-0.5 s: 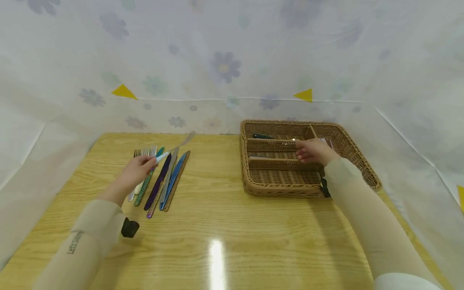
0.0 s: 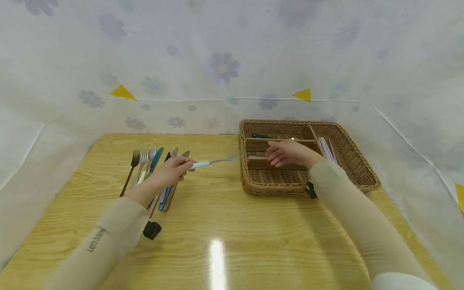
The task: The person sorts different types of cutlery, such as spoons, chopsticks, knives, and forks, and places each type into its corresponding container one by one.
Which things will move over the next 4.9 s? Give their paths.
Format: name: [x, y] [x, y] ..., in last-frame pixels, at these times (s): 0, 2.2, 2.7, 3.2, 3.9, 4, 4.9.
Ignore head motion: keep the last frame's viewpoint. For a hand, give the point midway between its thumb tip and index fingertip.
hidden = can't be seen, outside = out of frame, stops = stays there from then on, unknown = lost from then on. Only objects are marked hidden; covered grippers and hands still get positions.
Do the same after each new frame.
white-handled fork: [213, 162] [275, 157] [275, 157] [275, 157] [275, 157] [275, 157] hidden
black fork: [130, 172] hidden hidden hidden [190, 158] [200, 162] [231, 173]
right hand: [270, 147] [302, 152] [303, 150] [304, 149] [276, 144] [270, 144] [251, 165]

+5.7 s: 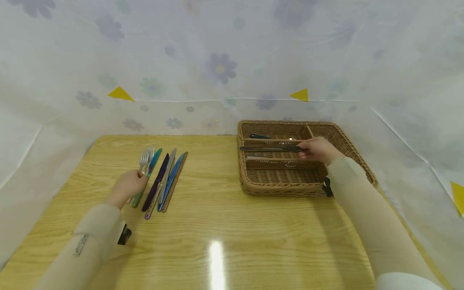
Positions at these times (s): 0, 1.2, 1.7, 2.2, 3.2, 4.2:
silver fork: [140, 168] [138, 177] [128, 175] [135, 167] [213, 173] [246, 157]
left hand: [144, 181] [133, 197] [130, 194] [127, 175] [192, 179] [182, 175]
right hand: [301, 144] [299, 152] [300, 154] [300, 151] [244, 161] [275, 150]

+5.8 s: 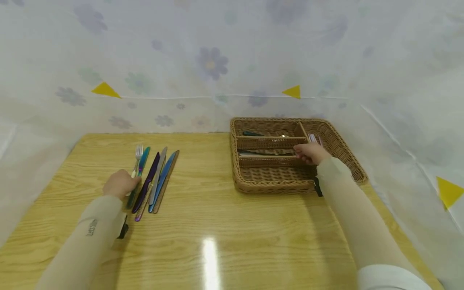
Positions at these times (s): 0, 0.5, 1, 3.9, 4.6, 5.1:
cream-handled fork: [135, 170] [132, 169] [142, 150] [262, 151] stops
iridescent blue knife with green handle: [139, 176] [139, 176] [139, 176] [144, 174] [140, 165] [153, 164]
left hand: [140, 184] [134, 180] [136, 162] [138, 189] [137, 187] [143, 175]
right hand: [298, 150] [296, 149] [289, 146] [296, 145] [299, 143] [294, 140]

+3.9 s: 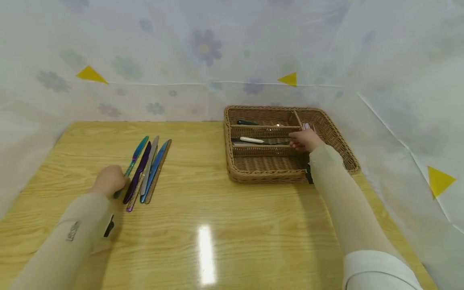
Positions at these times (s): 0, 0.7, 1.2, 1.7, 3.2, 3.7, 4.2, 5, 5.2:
iridescent blue knife with green handle: [131, 166] [127, 157] [141, 155] [181, 156] [268, 155] [276, 158] [268, 165] stops
left hand: [126, 182] [124, 180] [131, 168] [165, 169] [159, 169] [141, 173] [152, 177] [152, 176] [149, 172]
right hand: [292, 136] [295, 134] [290, 131] [269, 136] [295, 153] [300, 159] [290, 167] [290, 160] [291, 159]

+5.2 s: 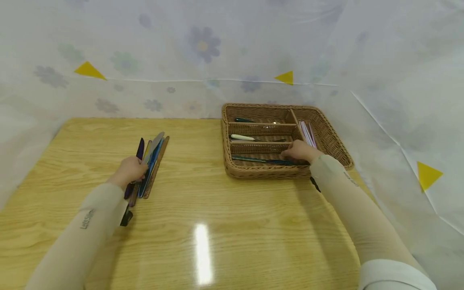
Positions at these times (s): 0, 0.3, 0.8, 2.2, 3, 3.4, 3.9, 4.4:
silver knife: [149, 155] [144, 139] [170, 150] [230, 170] [251, 160] [265, 156] [265, 161] [263, 166]
dark purple knife: [139, 152] [139, 152] [139, 152] [139, 152] [139, 152] [139, 152] [133, 168] [134, 167]
left hand: [147, 169] [140, 154] [158, 160] [208, 173] [165, 167] [133, 177] [134, 180] [135, 180]
right hand: [287, 157] [287, 155] [280, 146] [242, 166] [270, 158] [284, 156] [282, 159] [281, 164]

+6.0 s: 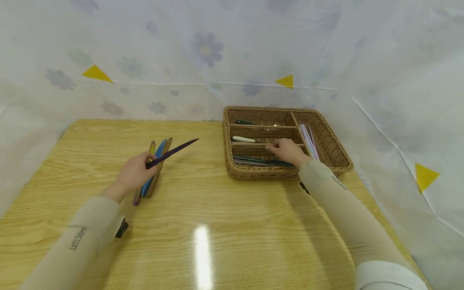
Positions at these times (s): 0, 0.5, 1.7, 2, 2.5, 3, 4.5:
dark purple knife: [168, 154] [192, 166] [211, 166] [217, 168] [242, 160] [266, 158] [262, 165]
iridescent gold-purple knife: [152, 151] [152, 151] [152, 151] [152, 151] [152, 151] [146, 170] [140, 164]
left hand: [159, 164] [182, 172] [206, 172] [210, 173] [166, 168] [146, 178] [140, 177]
right hand: [271, 151] [254, 151] [226, 169] [228, 171] [258, 160] [283, 157] [276, 160]

